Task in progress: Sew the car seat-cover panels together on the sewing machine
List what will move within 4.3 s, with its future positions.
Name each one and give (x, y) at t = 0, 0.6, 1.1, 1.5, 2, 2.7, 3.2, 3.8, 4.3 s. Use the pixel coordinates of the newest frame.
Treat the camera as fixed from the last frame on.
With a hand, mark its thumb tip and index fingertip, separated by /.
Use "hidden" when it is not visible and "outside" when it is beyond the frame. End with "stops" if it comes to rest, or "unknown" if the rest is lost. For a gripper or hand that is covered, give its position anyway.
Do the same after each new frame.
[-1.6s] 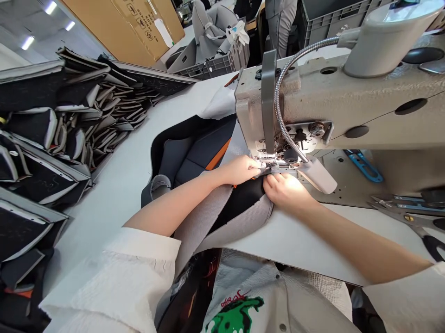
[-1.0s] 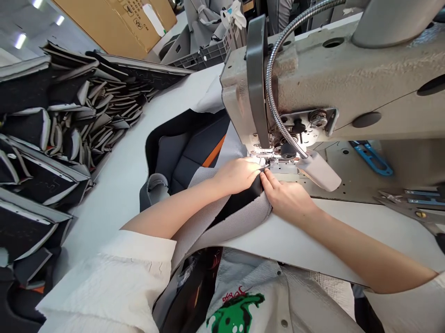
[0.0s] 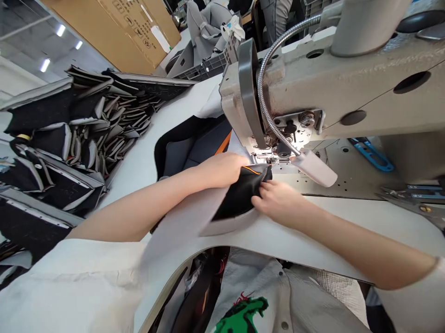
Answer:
black and gray car seat cover with orange stripe: (210, 165) (211, 158) (209, 166) (213, 171) (209, 173) (210, 174) (210, 169) stops
right hand: (263, 202)/(262, 205) (265, 213)/(262, 207) (261, 200)/(255, 191) (264, 206)/(256, 195) (268, 201)/(257, 193) (258, 213)/(253, 202) (259, 215)/(252, 208) (259, 214)/(248, 207) (254, 217)/(256, 211)

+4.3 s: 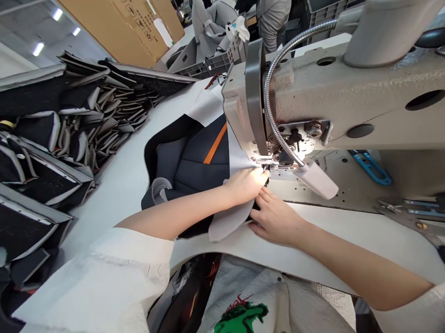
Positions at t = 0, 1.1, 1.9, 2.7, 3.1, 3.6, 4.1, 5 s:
black and gray car seat cover with orange stripe: (207, 169) (207, 172) (208, 173) (206, 183) (207, 186) (207, 184) (205, 180) (206, 180)
left hand: (258, 180)/(263, 179) (268, 185)/(265, 175) (250, 208)/(259, 183) (254, 195)/(253, 198) (257, 199)/(259, 195) (253, 195)/(268, 184) (259, 201)/(259, 195) (250, 217)/(263, 191)
right hand: (250, 223)/(252, 217) (258, 215)/(255, 212) (244, 229)/(239, 225) (255, 226)/(249, 226) (270, 236)/(258, 226) (275, 232)/(261, 224) (267, 221)/(257, 212) (260, 234)/(249, 223)

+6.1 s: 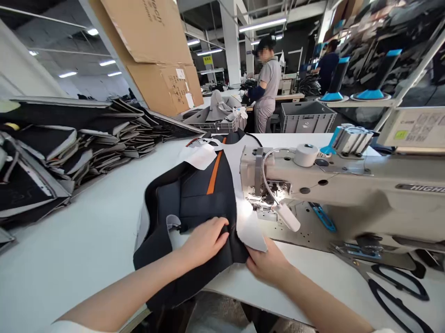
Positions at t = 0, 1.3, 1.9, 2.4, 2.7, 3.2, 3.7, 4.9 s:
black and gray car seat cover with orange stripe: (205, 205) (203, 210) (205, 210) (206, 208) (208, 207) (210, 202) (211, 193) (212, 182)
left hand: (225, 237)/(227, 229) (246, 227)/(249, 228) (250, 243)/(262, 239) unknown
right hand: (251, 254)/(240, 241) (230, 255)/(225, 237) (239, 277)/(226, 260) (241, 271)/(225, 258) (238, 274)/(231, 263) (240, 270)/(231, 254) (240, 254)/(236, 238) (256, 233)/(252, 225)

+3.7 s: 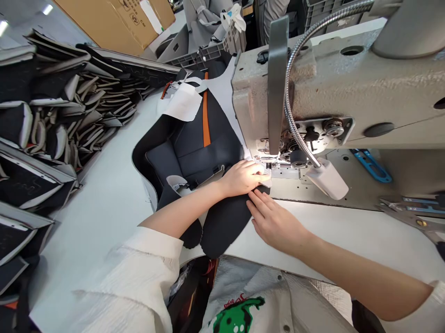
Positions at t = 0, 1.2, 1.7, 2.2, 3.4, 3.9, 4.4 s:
black and gray car seat cover with orange stripe: (205, 155) (203, 139) (208, 129) (195, 145) (178, 218) (183, 218) (191, 209)
left hand: (259, 177)/(267, 178) (264, 160)/(265, 158) (248, 155)/(249, 160) (258, 140)/(252, 136) (221, 216)/(238, 214) (239, 207)/(246, 203) (243, 182)/(249, 179)
right hand: (254, 218)/(247, 202) (271, 196)/(265, 187) (270, 195)/(267, 193) (273, 196)/(263, 194) (240, 198)/(230, 186) (256, 203)/(251, 206) (260, 195)/(256, 198)

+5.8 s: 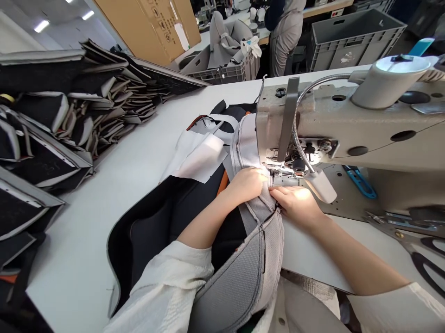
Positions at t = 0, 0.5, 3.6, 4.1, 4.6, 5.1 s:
black and gray car seat cover with orange stripe: (211, 199) (216, 200) (197, 202) (197, 202) (197, 202) (216, 190)
white zipper strip: hidden hidden hidden (313, 228) (301, 276) (293, 244)

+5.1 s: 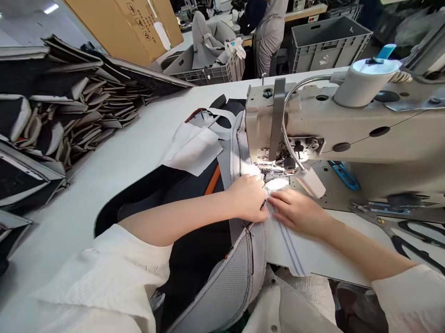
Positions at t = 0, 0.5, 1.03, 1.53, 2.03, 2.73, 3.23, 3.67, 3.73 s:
black and gray car seat cover with orange stripe: (209, 194) (209, 198) (211, 206) (210, 195) (203, 206) (199, 207) (203, 197) (200, 191) (200, 193)
white zipper strip: (289, 240) (278, 227) (274, 231) (274, 230) (275, 231) (280, 230) (289, 228) stops
left hand: (267, 207)/(255, 199) (258, 194)/(253, 192) (259, 191)/(250, 190) (257, 186)/(260, 181) (257, 193)/(260, 190) (260, 189)/(261, 187) (260, 189)/(260, 189) (255, 186)/(257, 189) (256, 187)/(258, 190)
right hand: (275, 212)/(268, 203) (271, 194)/(265, 185) (262, 200)/(265, 180) (264, 202)/(264, 179) (276, 189)/(272, 186) (270, 185)/(262, 178) (272, 185)/(270, 182) unknown

